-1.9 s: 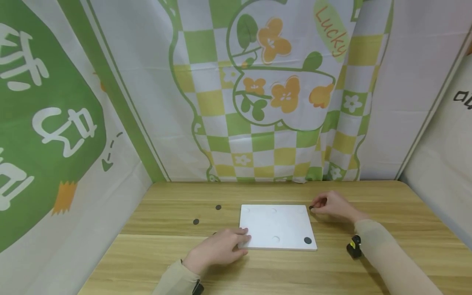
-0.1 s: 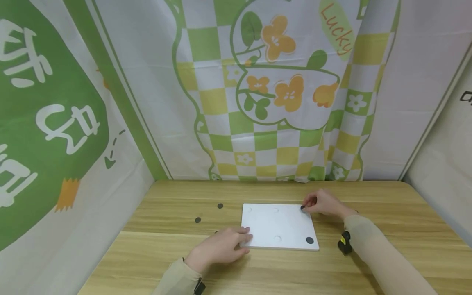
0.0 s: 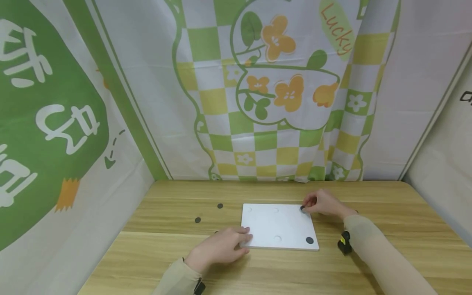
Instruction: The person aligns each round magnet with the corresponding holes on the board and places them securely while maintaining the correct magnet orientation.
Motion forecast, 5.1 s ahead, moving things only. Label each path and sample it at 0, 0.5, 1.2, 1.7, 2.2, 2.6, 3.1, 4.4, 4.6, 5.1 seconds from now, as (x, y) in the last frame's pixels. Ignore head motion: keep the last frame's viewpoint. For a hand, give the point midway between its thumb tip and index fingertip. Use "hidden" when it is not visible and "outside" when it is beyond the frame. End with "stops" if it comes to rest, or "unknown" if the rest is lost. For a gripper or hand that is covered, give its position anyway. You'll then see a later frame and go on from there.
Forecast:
right hand: (296, 207) (295, 208) (294, 209) (294, 210) (294, 209) (294, 209) (296, 207) (318, 203) (321, 203) (332, 203)

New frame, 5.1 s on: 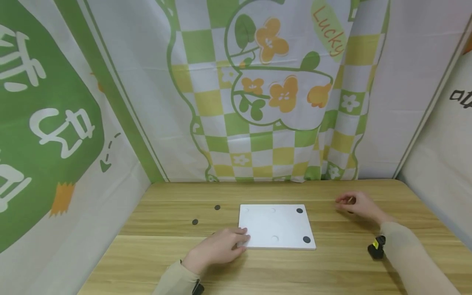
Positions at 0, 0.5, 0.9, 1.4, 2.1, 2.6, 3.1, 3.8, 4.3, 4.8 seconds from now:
round black magnet: (351, 210) (351, 210) (351, 210) (351, 210) (350, 209) (349, 210) (350, 210) (348, 209) (342, 207) (335, 205)
right hand: (328, 202) (336, 205) (340, 206) (341, 208) (340, 209) (340, 209) (340, 209) (338, 207) (333, 206) (327, 205)

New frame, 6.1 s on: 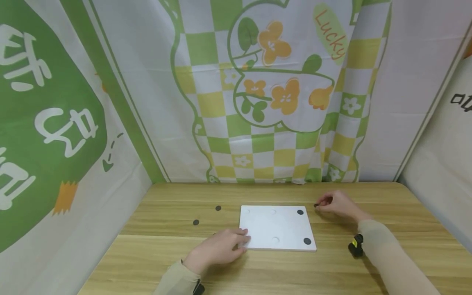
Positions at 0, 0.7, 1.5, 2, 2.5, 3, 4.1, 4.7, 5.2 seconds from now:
round black magnet: (316, 205) (310, 205) (303, 205) (298, 204) (292, 205) (287, 205) (278, 205) (275, 207) (273, 207)
right hand: (309, 205) (302, 205) (297, 206) (291, 205) (284, 205) (280, 205) (271, 205) (269, 207) (266, 207)

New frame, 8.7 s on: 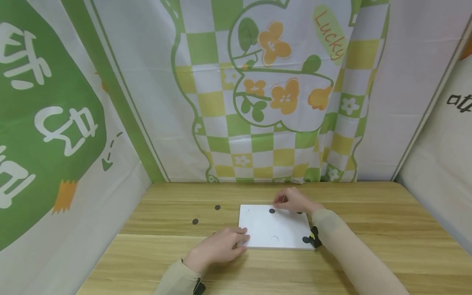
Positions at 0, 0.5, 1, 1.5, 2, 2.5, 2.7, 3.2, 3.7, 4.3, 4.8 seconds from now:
right hand: (267, 204) (270, 204) (274, 204) (279, 211) (282, 217) (285, 224) (287, 227) (289, 232) (292, 238) stops

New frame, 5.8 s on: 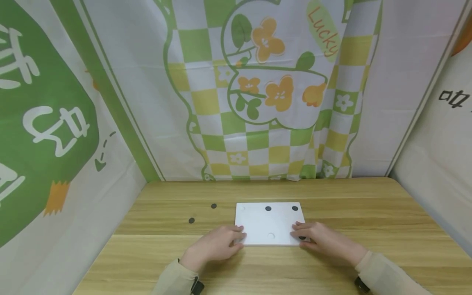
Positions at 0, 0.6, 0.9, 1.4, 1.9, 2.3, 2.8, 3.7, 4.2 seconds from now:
left hand: (238, 238) (234, 230) (229, 228) (219, 226) (212, 226) (209, 227) (207, 229) stops

